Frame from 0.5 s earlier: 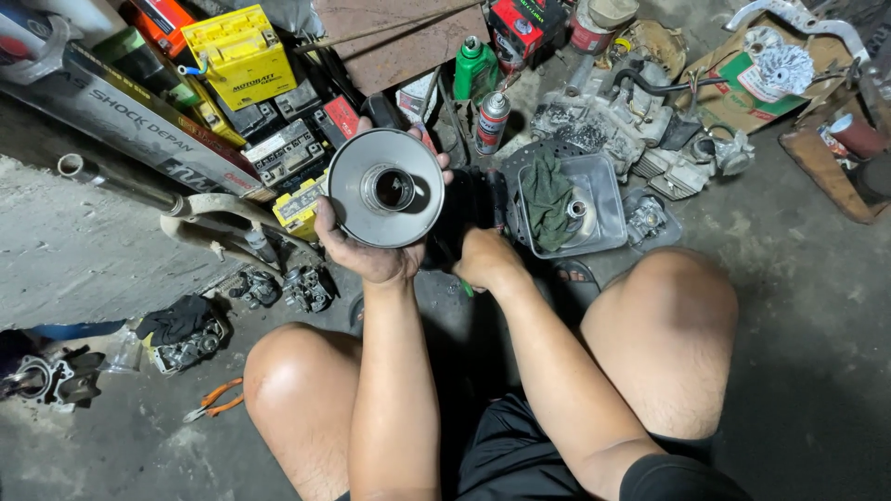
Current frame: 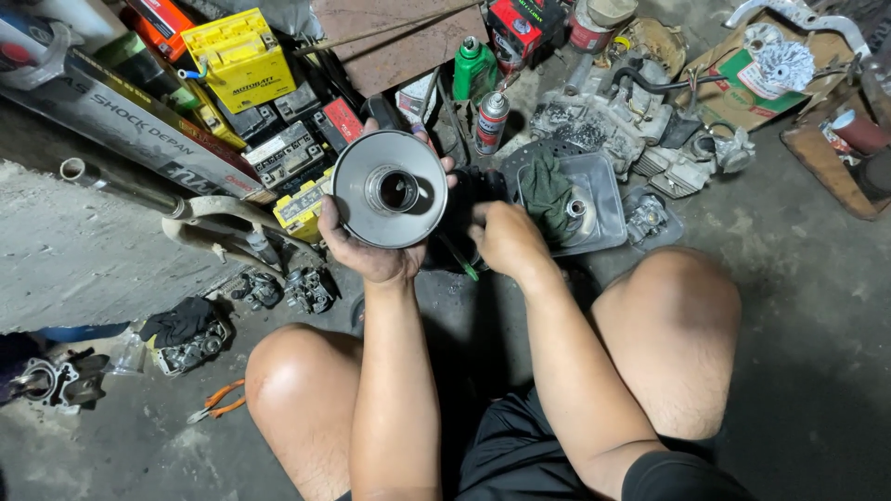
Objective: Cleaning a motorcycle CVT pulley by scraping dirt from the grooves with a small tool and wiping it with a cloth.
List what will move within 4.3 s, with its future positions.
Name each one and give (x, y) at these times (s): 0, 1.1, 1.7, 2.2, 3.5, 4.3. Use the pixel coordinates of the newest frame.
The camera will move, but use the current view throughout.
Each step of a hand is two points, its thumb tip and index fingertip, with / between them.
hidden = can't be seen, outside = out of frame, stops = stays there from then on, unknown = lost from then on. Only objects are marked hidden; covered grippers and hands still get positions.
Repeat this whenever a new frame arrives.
round metal CVT pulley: (390, 189) (426, 204) (425, 192) (441, 178) (622, 118) (645, 116)
dark green cloth: (546, 195) (546, 195) (546, 195) (546, 195) (549, 198) (618, 141)
left hand: (322, 197)/(369, 121) (367, 186)/(414, 144) (364, 181)/(399, 132) (373, 165)/(428, 121) (536, 195)/(534, 171) (625, 159)/(619, 153)
right hand: (478, 230)/(476, 225) (491, 167)/(487, 189) (483, 180)/(469, 189) (490, 178)/(472, 178) (654, 151)/(641, 143) (677, 156)/(669, 148)

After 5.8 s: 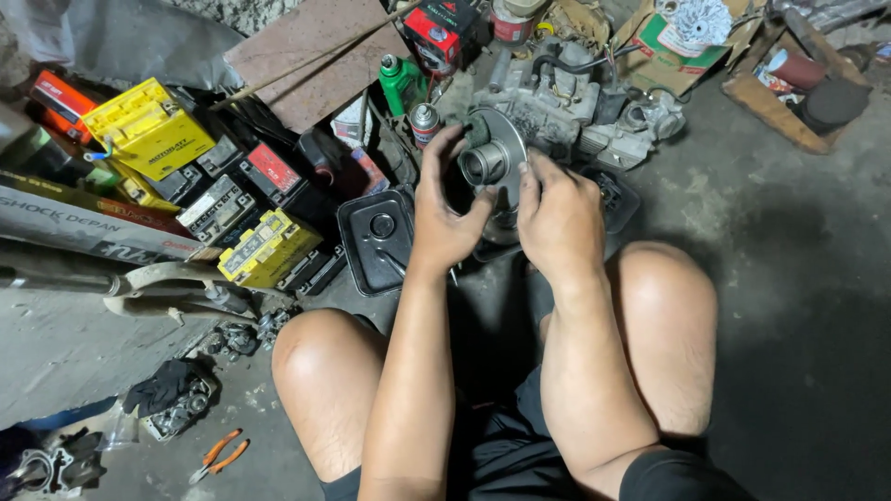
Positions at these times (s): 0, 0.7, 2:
round metal CVT pulley: (493, 159) (517, 164) (506, 144)
dark green cloth: (473, 135) (498, 130) (484, 170)
left hand: (491, 193)/(456, 129) (506, 195)/(517, 131) (508, 173)/(456, 125)
right hand: (527, 167)/(528, 153) (546, 164)/(546, 152) (544, 153)/(545, 140)

